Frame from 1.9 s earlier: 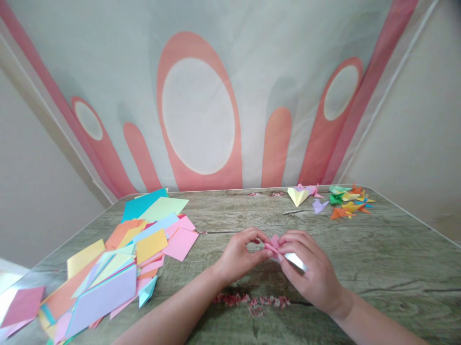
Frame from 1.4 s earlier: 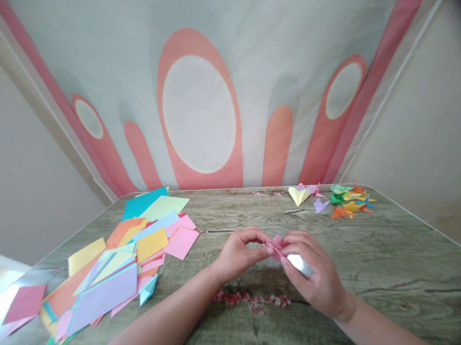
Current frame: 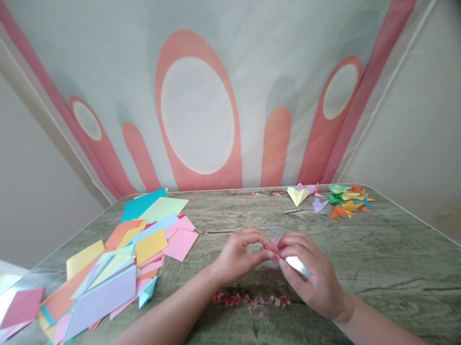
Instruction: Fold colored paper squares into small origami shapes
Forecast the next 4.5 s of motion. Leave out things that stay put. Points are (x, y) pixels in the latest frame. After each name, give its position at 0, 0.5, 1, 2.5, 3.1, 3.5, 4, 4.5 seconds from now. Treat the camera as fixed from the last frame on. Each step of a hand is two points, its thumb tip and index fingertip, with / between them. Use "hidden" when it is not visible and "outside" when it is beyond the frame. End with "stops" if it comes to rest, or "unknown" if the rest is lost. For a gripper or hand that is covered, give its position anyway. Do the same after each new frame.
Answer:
pink folded origami paper: (274, 249) (274, 253) (269, 256) (275, 245) (274, 250) (272, 257) (269, 260) (266, 253)
left hand: (277, 255)/(277, 252) (274, 251)/(272, 254) (267, 244)/(266, 247) (269, 241)/(273, 239) (274, 250)/(279, 249) (271, 251)/(275, 252) (266, 253)/(268, 259) (261, 247)/(262, 253)
right hand: (285, 263)/(281, 262) (282, 262)/(278, 264) (278, 258)/(274, 257) (286, 244)/(282, 240) (283, 252)/(279, 250) (279, 252)/(277, 254) (276, 254)/(277, 262) (282, 245)/(276, 245)

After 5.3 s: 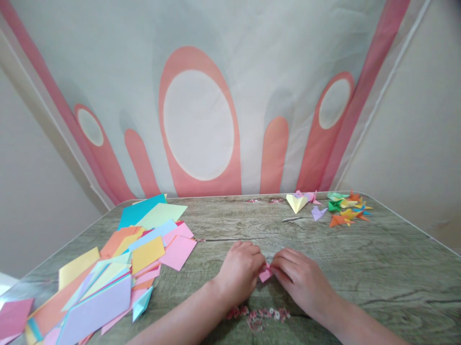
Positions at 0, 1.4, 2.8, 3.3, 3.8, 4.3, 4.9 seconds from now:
pink folded origami paper: (265, 273) (266, 255) stops
left hand: (262, 266)/(262, 271) (257, 249)/(258, 255) (269, 260)/(268, 250) (269, 263)/(271, 255) (267, 251)/(269, 248) (265, 248)/(265, 247) (270, 264)/(270, 253)
right hand: (274, 266)/(273, 272) (280, 268)/(274, 249) (278, 261)/(273, 256) stops

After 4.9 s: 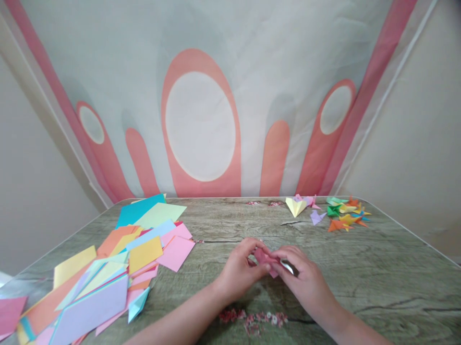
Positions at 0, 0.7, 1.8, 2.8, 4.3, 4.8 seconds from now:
pink folded origami paper: (267, 262) (270, 265) (270, 269) (270, 268) (271, 253) (270, 258)
left hand: (269, 268)/(269, 257) (266, 268)/(269, 256) (264, 269)/(268, 266) (265, 269)/(267, 270) (264, 252)/(258, 243) (269, 259)/(269, 253)
right hand: (273, 264)/(271, 261) (277, 258)/(272, 256) (273, 267)/(269, 259) (272, 267)/(273, 266) (282, 264)/(281, 268) (280, 269)/(277, 269)

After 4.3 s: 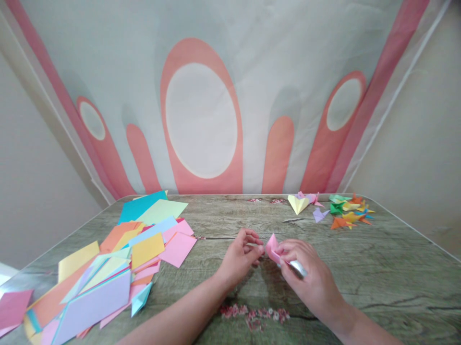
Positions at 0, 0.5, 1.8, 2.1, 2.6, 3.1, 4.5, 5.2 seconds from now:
left hand: (266, 249)/(260, 240) (272, 256)/(271, 249) (275, 257)/(276, 259) (276, 258)/(277, 261) (269, 254)/(271, 257) (269, 255)/(273, 256) (268, 248)/(264, 253) (270, 250)/(266, 254)
right hand: (285, 261)/(283, 264) (283, 266)/(279, 266) (286, 265)/(285, 265) (286, 261)/(284, 260) (286, 254)/(286, 241) (283, 256)/(282, 255) (287, 259)/(278, 244) (278, 264)/(279, 274)

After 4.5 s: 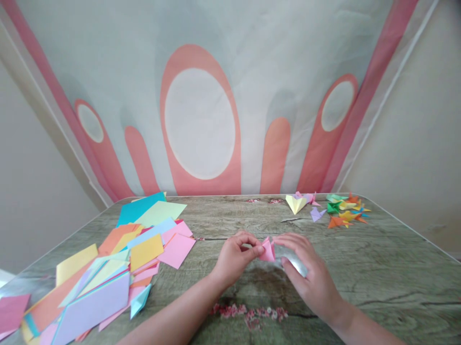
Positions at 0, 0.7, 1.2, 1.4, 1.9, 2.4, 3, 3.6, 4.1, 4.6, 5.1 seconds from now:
pink folded origami paper: (267, 250) (268, 255) (274, 257) (275, 258) (275, 256) (275, 253) (275, 258) (273, 272) (277, 279) stops
left hand: (266, 248)/(263, 252) (268, 250)/(264, 253) (268, 255)/(273, 251) (268, 256)/(274, 252) (273, 256)/(276, 249) (273, 256)/(276, 252) (271, 259)/(277, 255) (275, 260)/(276, 260) (278, 265)/(278, 265) (280, 265)/(277, 264) (281, 266)/(276, 268)
right hand: (285, 258)/(276, 244) (276, 264)/(277, 273) (278, 257)/(271, 260) (277, 256)/(272, 261) (276, 257)/(271, 268) (275, 258)/(273, 260) (276, 259)/(275, 257) (282, 254)/(278, 255) (282, 253)/(279, 256) (278, 257)/(277, 261) (281, 255)/(278, 263)

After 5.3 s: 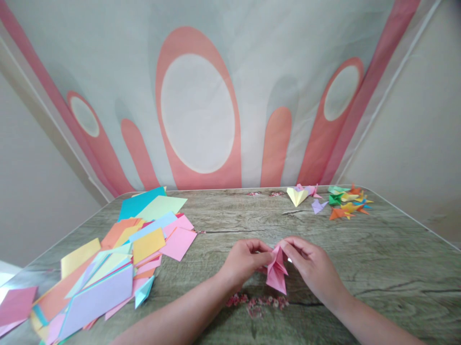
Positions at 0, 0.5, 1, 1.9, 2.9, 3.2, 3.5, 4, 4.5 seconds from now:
pink folded origami paper: (277, 269) (278, 265) (288, 275) (270, 253) (272, 252) (274, 258) (272, 259) (265, 242) (273, 247)
left hand: (280, 257)/(274, 260) (276, 250)/(275, 247) (284, 266)/(285, 264) (266, 250)/(268, 252) (265, 249)/(270, 239) (267, 253)/(275, 243) (269, 253)/(270, 257) (259, 238)/(257, 244) (264, 245)/(270, 245)
right hand: (282, 245)/(278, 254) (281, 243)/(278, 249) (280, 248)/(279, 256) (276, 255)/(274, 254) (276, 251)/(274, 240) (276, 252)/(274, 251) (277, 253)/(275, 255) (279, 250)/(279, 247) (278, 246)/(277, 255)

